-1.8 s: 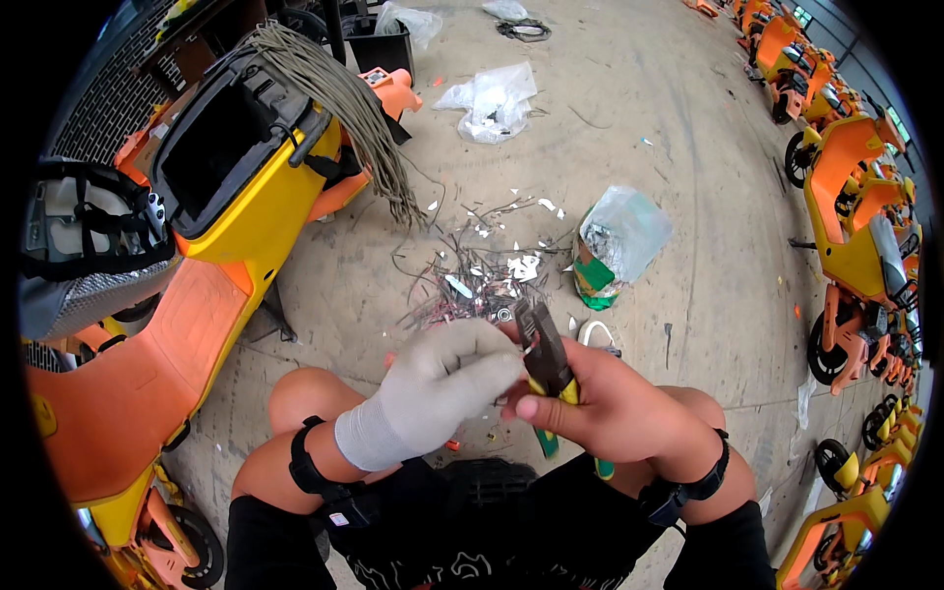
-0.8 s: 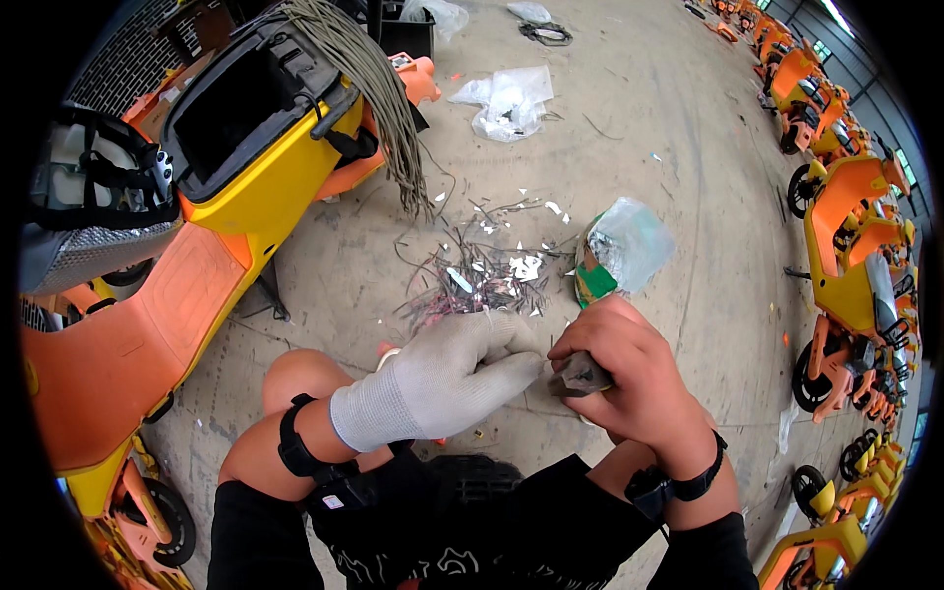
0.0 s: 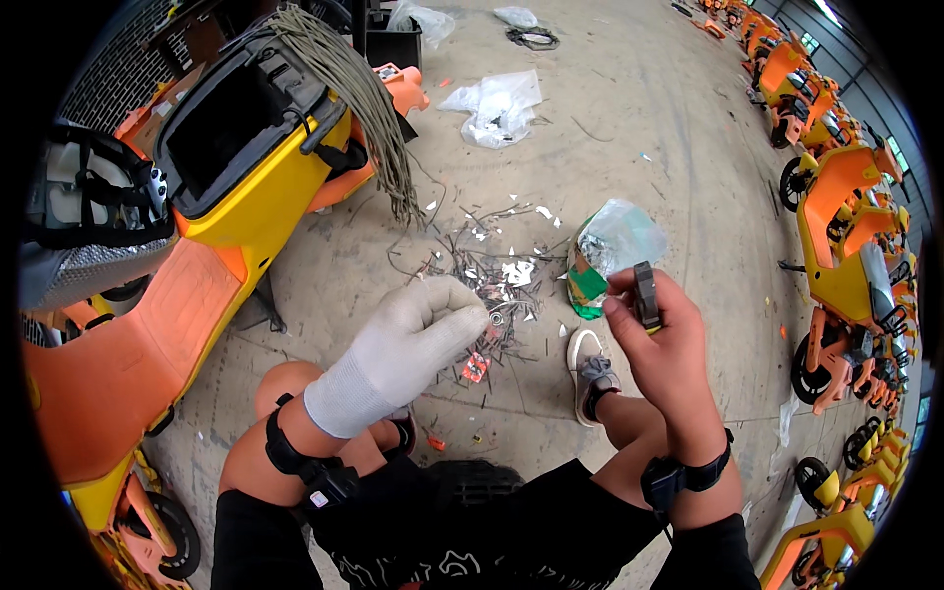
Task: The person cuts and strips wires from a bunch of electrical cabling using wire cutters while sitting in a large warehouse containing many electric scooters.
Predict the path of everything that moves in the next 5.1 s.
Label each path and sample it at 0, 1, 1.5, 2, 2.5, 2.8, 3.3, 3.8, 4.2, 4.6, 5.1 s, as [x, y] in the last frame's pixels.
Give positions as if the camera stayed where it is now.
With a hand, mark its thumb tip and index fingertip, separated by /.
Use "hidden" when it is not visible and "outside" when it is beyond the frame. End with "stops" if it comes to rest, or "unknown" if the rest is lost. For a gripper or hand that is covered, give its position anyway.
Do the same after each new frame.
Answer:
green and yellow pliers: [647, 307] [615, 258] [577, 260] [582, 256] [592, 248] [580, 261] [590, 301] [603, 333] [613, 277] [595, 282] [567, 272]
short thin red wire: [493, 313] hidden hidden hidden hidden hidden [535, 311] [516, 298] [543, 292] [489, 241] [497, 237]
left hand: [478, 316]/[482, 329] [258, 210]/[278, 220] [338, 471]/[337, 456] [353, 463]/[350, 457] [352, 481]/[346, 484] [280, 481]/[268, 479] [520, 328]/[522, 330] [501, 282]/[515, 299] [534, 312]/[532, 298] [475, 254]/[489, 261] [485, 249]/[503, 254]
right hand: [610, 308]/[615, 289] [597, 230]/[594, 239] [554, 231]/[550, 241] [555, 239]/[554, 245] [563, 235]/[561, 243] [550, 256]/[553, 263] [568, 311]/[583, 298] [584, 306]/[579, 281] [577, 289]/[590, 230] [566, 342]/[555, 267] [555, 331]/[536, 271]

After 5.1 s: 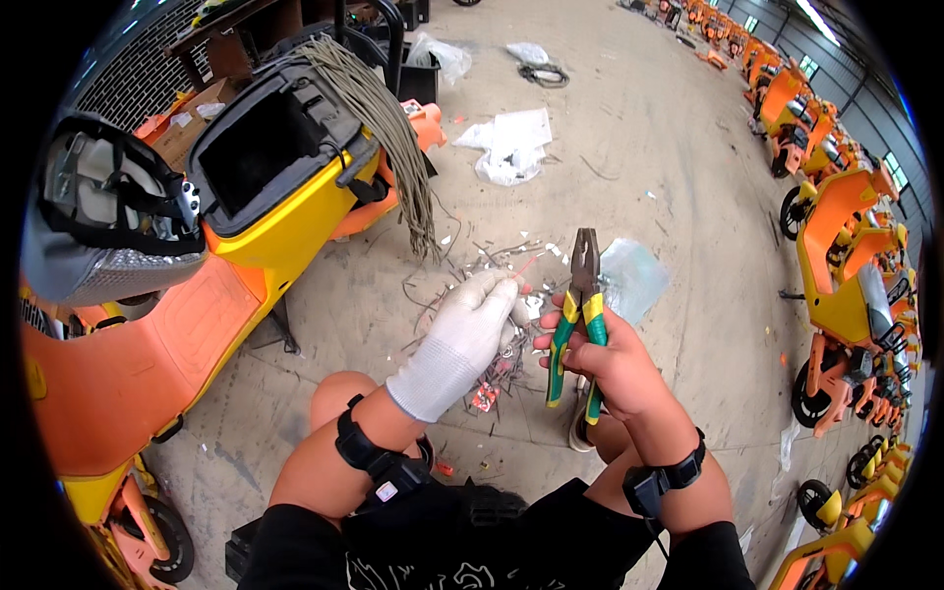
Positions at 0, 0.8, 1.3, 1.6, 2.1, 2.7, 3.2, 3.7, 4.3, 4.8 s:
green and yellow pliers: [581, 307] [528, 329] [521, 328] [522, 328] [551, 336] [524, 345] [531, 357] [534, 369] [534, 364] [543, 371]
short thin red wire: [521, 274] [483, 282] [492, 301] [497, 311] [521, 318] [503, 327] [504, 335] [504, 336] [510, 342] [514, 340]
left hand: [510, 285]/[525, 290] [467, 286]/[479, 289] [485, 306]/[490, 318] [490, 314]/[486, 333] [514, 320]/[517, 335] [496, 334]/[497, 352] [496, 337]/[503, 356] [490, 343]/[498, 360] [500, 345]/[508, 362] [498, 350]/[508, 367]
right hand: [569, 359]/[553, 305] [537, 376]/[510, 335] [530, 373]/[513, 324] [532, 367]/[523, 313] [549, 369]/[546, 327] [536, 381]/[531, 330] [524, 399]/[513, 358] [524, 415]/[502, 368] [529, 404]/[517, 363] [536, 416]/[514, 382]

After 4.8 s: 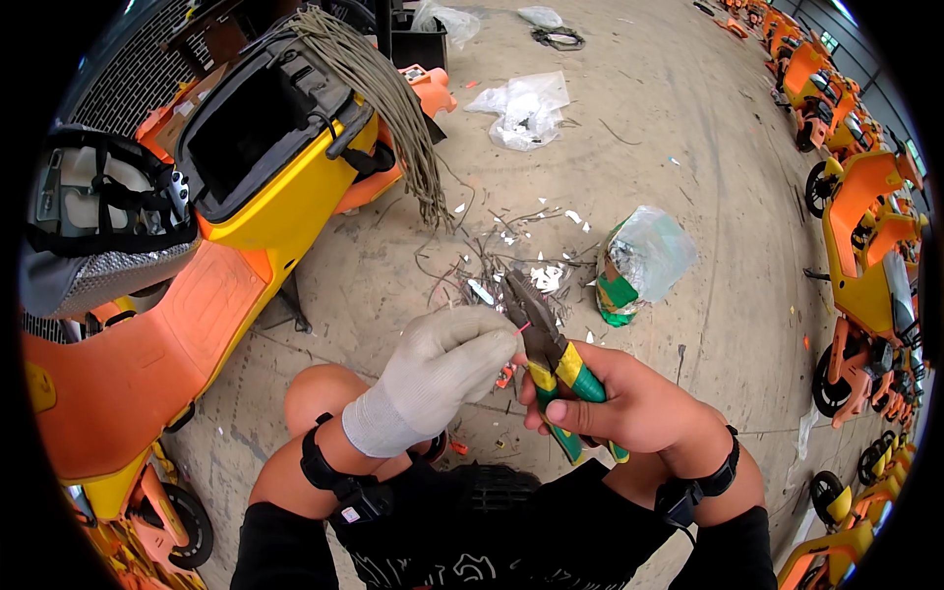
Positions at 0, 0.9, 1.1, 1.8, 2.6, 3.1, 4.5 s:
green and yellow pliers: [556, 363] [555, 355] [556, 361] [553, 346] [563, 372] [559, 349] [627, 293]
short thin red wire: [522, 327] [524, 332] [525, 328] [526, 322] [524, 330] [528, 327] [504, 281]
left hand: [504, 340]/[515, 358] [510, 338]/[522, 356] [507, 338]/[522, 359] [512, 330]/[524, 346] [504, 344]/[519, 358] [514, 336]/[524, 349] [488, 290]/[507, 304]
right hand: [545, 415]/[522, 374] [548, 400]/[530, 357] [548, 412]/[526, 369] [547, 389]/[534, 336] [558, 417]/[524, 375] [547, 390]/[543, 325] [615, 291]/[607, 274]

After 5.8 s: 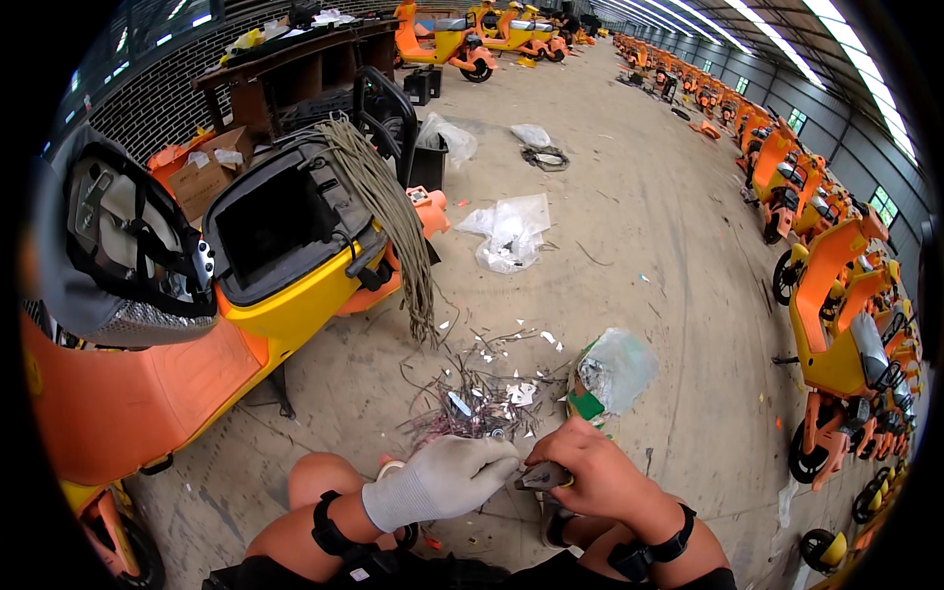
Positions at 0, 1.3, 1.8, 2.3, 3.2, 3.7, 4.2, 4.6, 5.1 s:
green and yellow pliers: [546, 476] [525, 477] [545, 472] [605, 445] [550, 456] [536, 455] [542, 458] [534, 458] [536, 453]
short thin red wire: [521, 466] hidden hidden [436, 392] [469, 373] [463, 378] [491, 397] [506, 412] [502, 401]
left hand: [508, 466]/[510, 467] [499, 484]/[502, 466] [495, 472]/[496, 462] [430, 406]/[430, 404] [460, 393]/[478, 389] [463, 395]/[481, 400] [485, 407]/[498, 419] [497, 416]/[507, 428] [488, 409]/[505, 421]
right hand: [554, 485]/[535, 460] [524, 493]/[529, 471] [544, 489]/[551, 471] [585, 462]/[592, 451] [512, 454]/[520, 442] [522, 456]/[511, 430] [529, 469]/[514, 437] [519, 485]/[505, 440] [531, 488]/[512, 442]

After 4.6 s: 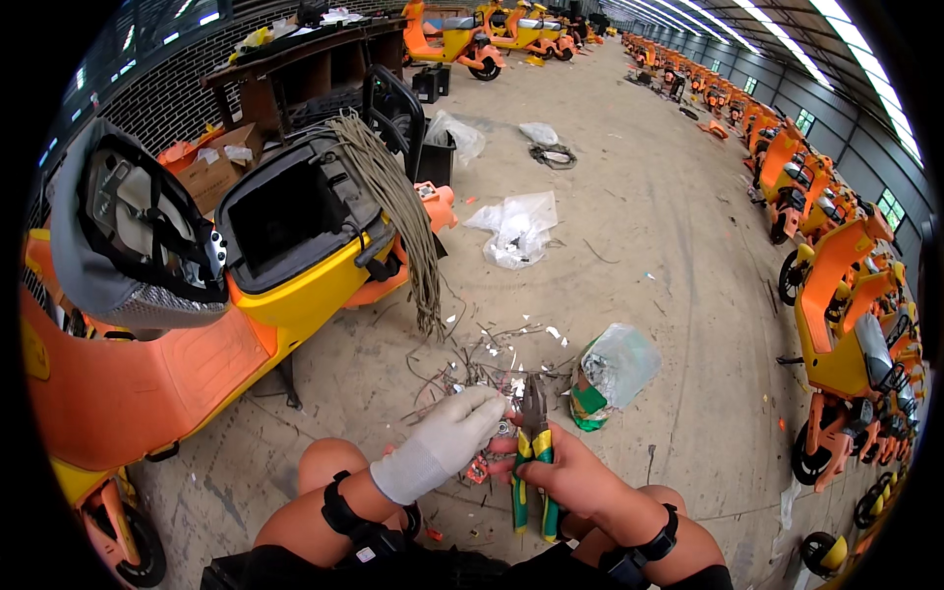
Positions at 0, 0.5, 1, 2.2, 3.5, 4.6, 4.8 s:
short thin red wire: [507, 398] [503, 387] [510, 393] [520, 428] [524, 426] [529, 434] [527, 435]
left hand: [498, 403]/[508, 415] [490, 394]/[506, 407] [499, 400]/[505, 413] [513, 431]/[515, 441] [517, 429]/[525, 447] [518, 435]/[523, 458] [519, 440]/[523, 457]
right hand: [519, 472]/[506, 427] [530, 475]/[513, 430] [538, 473]/[521, 429] [544, 475]/[532, 420] [541, 481]/[516, 446] [550, 484]/[524, 453] [553, 495]/[523, 468]

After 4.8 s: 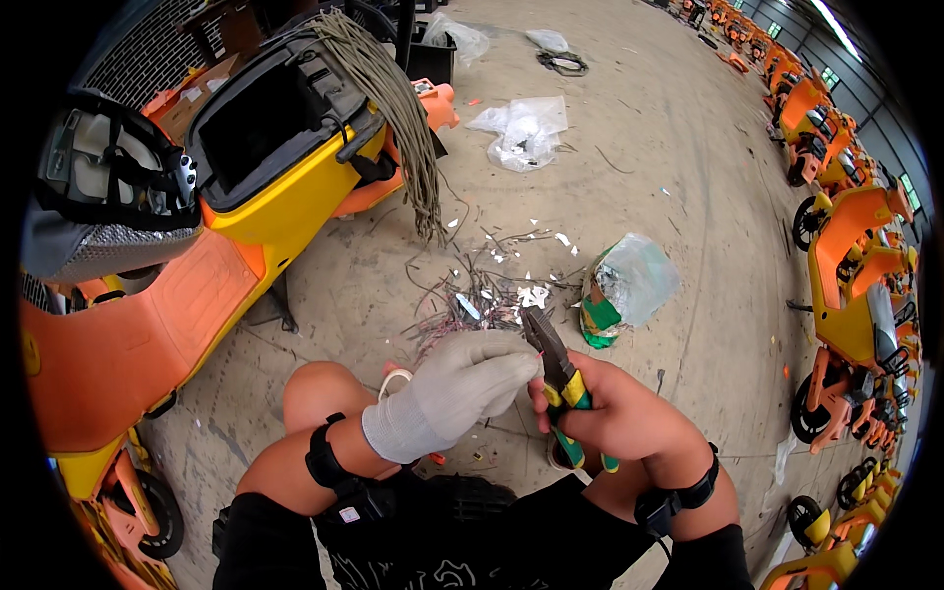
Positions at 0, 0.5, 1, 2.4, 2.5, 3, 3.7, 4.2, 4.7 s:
green and yellow pliers: [563, 383] [563, 392] [560, 380] [564, 397] [560, 385] [612, 334] [591, 373] [578, 376] [581, 364]
short thin red wire: [540, 355] [537, 361] [539, 354] [537, 366] [535, 355] [495, 308] [540, 369] [542, 373] [533, 373]
left hand: [531, 362]/[534, 383] [520, 371]/[525, 392] [529, 361]/[533, 383] [519, 375]/[527, 396] [521, 365]/[529, 384] [478, 322]/[496, 345] [526, 374]/[537, 388] [529, 376]/[542, 390] [510, 366]/[519, 391]
right hand: [567, 430]/[534, 397] [570, 443]/[520, 397] [556, 418]/[519, 368] [573, 446]/[521, 396] [567, 435]/[519, 375] [590, 340]/[585, 304] [567, 385]/[556, 345] [556, 391]/[550, 364] [552, 397]/[544, 382]

